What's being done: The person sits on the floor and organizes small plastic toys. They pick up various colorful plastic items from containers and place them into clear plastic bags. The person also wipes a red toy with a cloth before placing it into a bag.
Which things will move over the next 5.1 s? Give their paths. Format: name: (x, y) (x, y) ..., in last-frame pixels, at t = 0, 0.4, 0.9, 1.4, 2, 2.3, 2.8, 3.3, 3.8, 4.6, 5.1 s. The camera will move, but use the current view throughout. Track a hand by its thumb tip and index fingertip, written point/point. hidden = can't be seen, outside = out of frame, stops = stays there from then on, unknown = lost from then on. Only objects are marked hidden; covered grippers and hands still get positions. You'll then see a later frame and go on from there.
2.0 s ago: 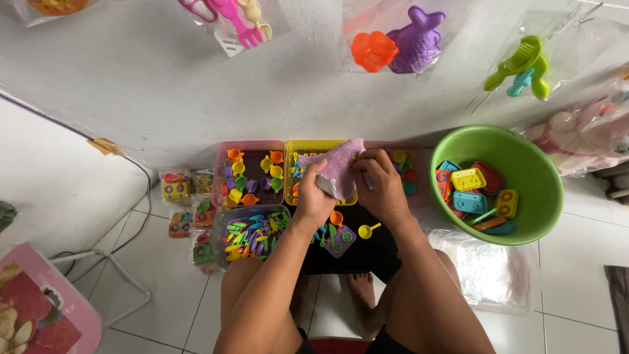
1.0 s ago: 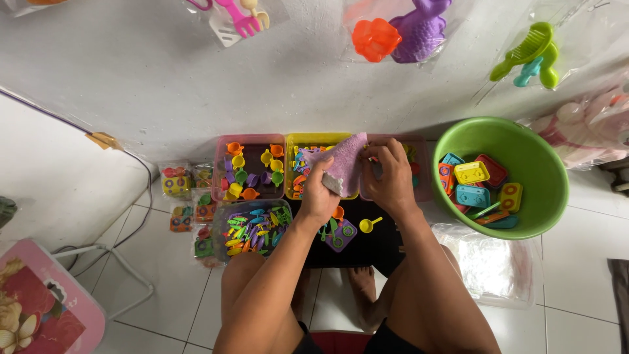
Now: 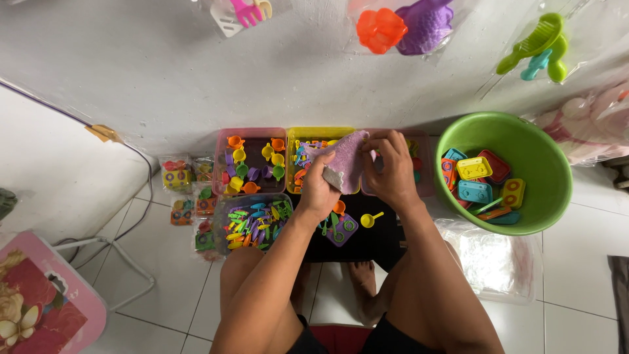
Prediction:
pink and white cloth: (345, 160) (263, 154) (259, 167) (242, 176) (270, 180) (260, 214) stops
clear plastic bag: hidden hidden hidden hidden hidden hidden (487, 257) (474, 248) (410, 241) (344, 205) (347, 211)
left hand: (333, 151)/(343, 141) (229, 150)/(230, 146) (225, 160)/(228, 155) (225, 167)/(220, 173) (280, 195)/(266, 194) (304, 198)/(278, 174) (377, 209)/(366, 178) (375, 213)/(361, 186) (353, 187)/(387, 206) (337, 164)/(368, 184) (352, 173)/(357, 171)
right hand: (363, 151)/(364, 151) (325, 189)/(322, 186) (301, 208)/(295, 204) (283, 226)/(279, 227) (333, 212)/(328, 202) (385, 188)/(387, 177) (444, 246)/(450, 245) (459, 245)/(464, 251) (382, 257)/(382, 246) (368, 182)/(371, 138) (370, 164)/(378, 142)

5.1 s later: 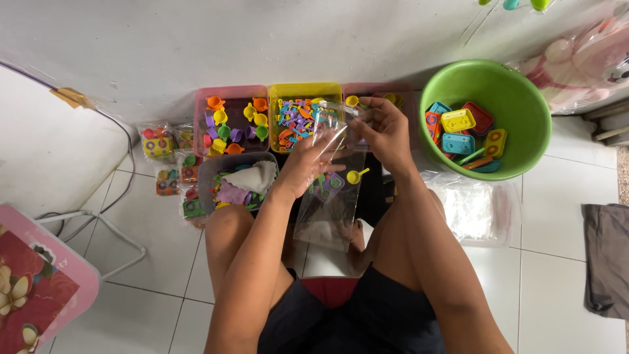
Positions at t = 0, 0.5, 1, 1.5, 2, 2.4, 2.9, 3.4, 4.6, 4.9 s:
clear plastic bag: (331, 174) (312, 152) (312, 151) (315, 134) (322, 159) (329, 156) (330, 156) (329, 157) (342, 148) (342, 146)
purple toy stove: (330, 185) (330, 185) (326, 188) (347, 150) (372, 93) (363, 107) (364, 118) (356, 124) (347, 132) (343, 133)
left hand: (333, 132)/(340, 131) (308, 128)/(314, 121) (306, 123)/(312, 116) (320, 108)/(324, 98) (337, 138)/(342, 133) (344, 139)/(350, 136) (348, 139)/(352, 137) (349, 141)/(352, 138) (343, 120)/(343, 128) (341, 119)/(344, 120)
right hand: (353, 124)/(361, 100) (329, 180)/(338, 177) (320, 192)/(333, 166) (343, 158)/(343, 144) (378, 83)/(386, 65) (366, 93)/(372, 74) (362, 102)/(364, 87) (357, 107)/(357, 98) (349, 124)/(353, 117) (350, 115)/(352, 98)

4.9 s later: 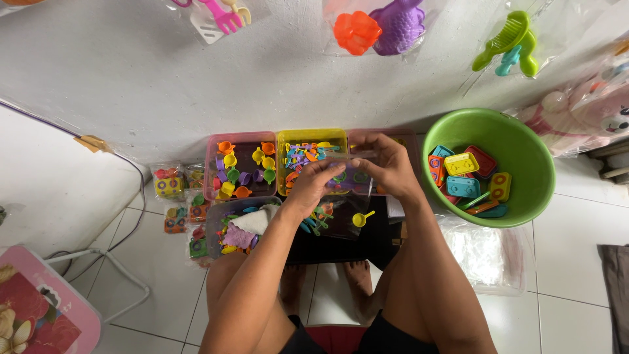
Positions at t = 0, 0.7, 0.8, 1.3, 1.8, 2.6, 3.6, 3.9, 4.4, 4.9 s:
clear plastic bag: (346, 191) (339, 163) (338, 160) (335, 155) (338, 160) (349, 159) (311, 167) (306, 165) (304, 165) (303, 160)
purple toy stove: (347, 177) (340, 161) (340, 160) (335, 156) (341, 173) (342, 177) (306, 179) (302, 181) stops
left hand: (345, 166)/(347, 166) (339, 156)/(343, 153) (338, 156)/(343, 152) (342, 182)/(325, 158) (337, 184)/(332, 156) (329, 180)/(331, 172) (306, 153)/(310, 146) (301, 151)/(306, 146) (299, 152)/(303, 147) (296, 152)/(300, 145)
right hand: (352, 162)/(355, 147) (351, 157)/(354, 156) (350, 158)/(352, 155) (347, 147)/(353, 151) (345, 145)/(351, 149) (360, 136)/(366, 145) (328, 214)/(331, 215) (312, 217)/(313, 217) (312, 218)/(310, 214) (323, 203)/(317, 198)

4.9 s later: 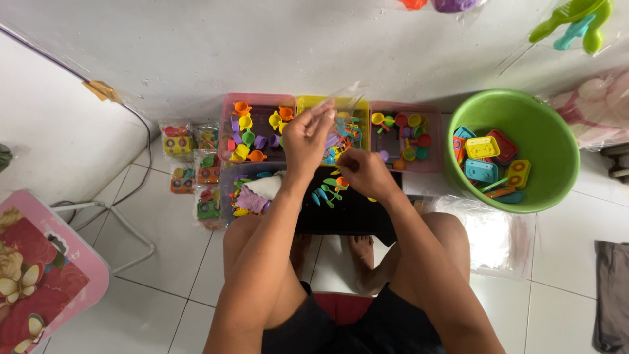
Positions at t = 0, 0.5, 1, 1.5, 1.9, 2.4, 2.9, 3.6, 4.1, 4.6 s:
clear plastic bag: (336, 122) (365, 128) (373, 128) (366, 146) (371, 129) (374, 132) (375, 132) (368, 132) (378, 126) (379, 131)
purple toy stove: (330, 143) (345, 152) (360, 161) (355, 184) (354, 147) hidden hidden (358, 154) (374, 149) (375, 158)
pair of small yellow toy utensils: hidden (369, 157) (390, 138) (413, 118) (433, 100) (408, 103) (401, 114) (378, 118) (390, 111) (386, 128)
left hand: (330, 112)/(334, 105) (370, 130)/(364, 117) (371, 130)/(376, 113) (364, 125)/(365, 116) (366, 125)/(364, 116) (370, 127)/(369, 117) (371, 130)/(372, 120) (362, 120)/(361, 107) (372, 150)/(374, 137) (372, 155)/(379, 151)
right hand: (345, 172)/(340, 166) (345, 149)/(360, 145) (362, 138)/(376, 144) (381, 137)/(382, 139) (438, 98)/(446, 99) (392, 103)/(389, 94) (388, 117)/(384, 115) (371, 133)/(377, 130) (389, 122)/(392, 117) (402, 109)/(396, 109)

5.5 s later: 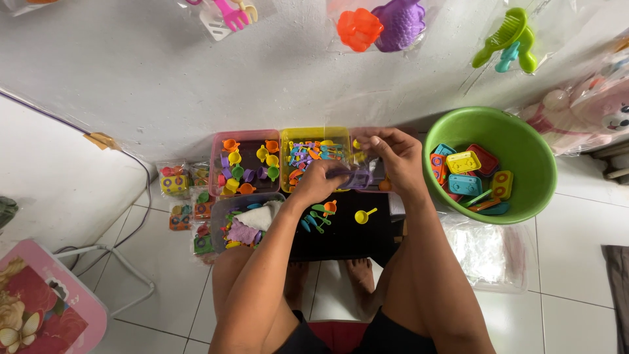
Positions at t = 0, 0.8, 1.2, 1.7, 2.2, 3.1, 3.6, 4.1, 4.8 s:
clear plastic bag: (352, 143) (350, 123) (349, 121) (350, 120) (351, 118) (358, 119) (356, 120) (350, 121) (311, 140)
purple toy stove: (350, 177) (347, 173) (347, 169) (347, 169) (346, 167) (347, 168) (347, 165) (344, 165) (301, 172)
pair of small yellow toy utensils: (359, 155) (352, 160) (351, 161) (351, 163) (352, 164) (350, 169) (353, 169) hidden hidden
left hand: (346, 178)/(350, 173) (344, 175)/(349, 167) (341, 171)/(346, 161) (340, 171)/(347, 162) (342, 171)/(350, 160) (343, 172)/(349, 162) (345, 171)/(352, 159) (351, 172)/(350, 159) (303, 146)/(315, 141)
right hand: (372, 139)/(370, 135) (358, 149)/(357, 153) (358, 150)/(358, 149) (358, 148)/(358, 148) (356, 150)/(357, 150) (359, 148)/(361, 147) (359, 145)/(360, 146) (354, 151)/(355, 147) (336, 201)/(348, 194)

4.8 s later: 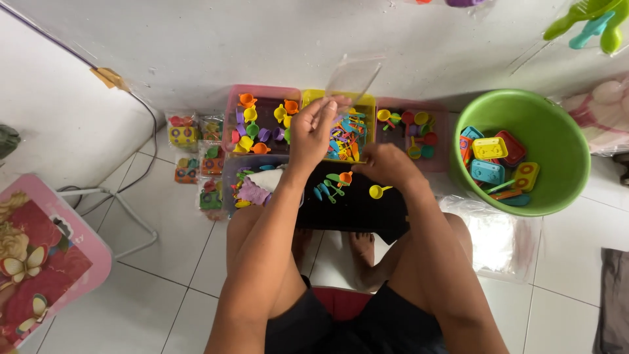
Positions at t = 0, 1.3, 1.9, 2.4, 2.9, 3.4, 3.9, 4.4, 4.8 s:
clear plastic bag: (344, 98) (348, 109) (367, 127) (376, 120) (387, 116) (398, 115) (385, 100) (372, 84) (370, 81)
purple toy stove: (329, 133) (334, 143) (355, 154) (359, 158) (379, 144) (389, 152) (381, 148) (379, 142) (381, 139)
pair of small blue toy utensils: (320, 192) (393, 100) (388, 87) (381, 112) (397, 103) (408, 101) (390, 132) (385, 117) (380, 114)
left hand: (335, 104)/(348, 100) (334, 112)/(344, 107) (365, 126)/(374, 127) (366, 120)/(375, 118) (378, 142)/(377, 112) (377, 150)/(386, 140) (374, 139)/(384, 130) (373, 137)/(374, 123) (371, 132)/(375, 119)
right hand: (354, 169)/(367, 163) (396, 108)/(417, 98) (388, 91)/(397, 88) (404, 93)/(429, 55) (403, 103)/(406, 101) (421, 100)/(421, 94) (393, 123)/(395, 110) (387, 123)/(387, 121) (390, 113)/(390, 118)

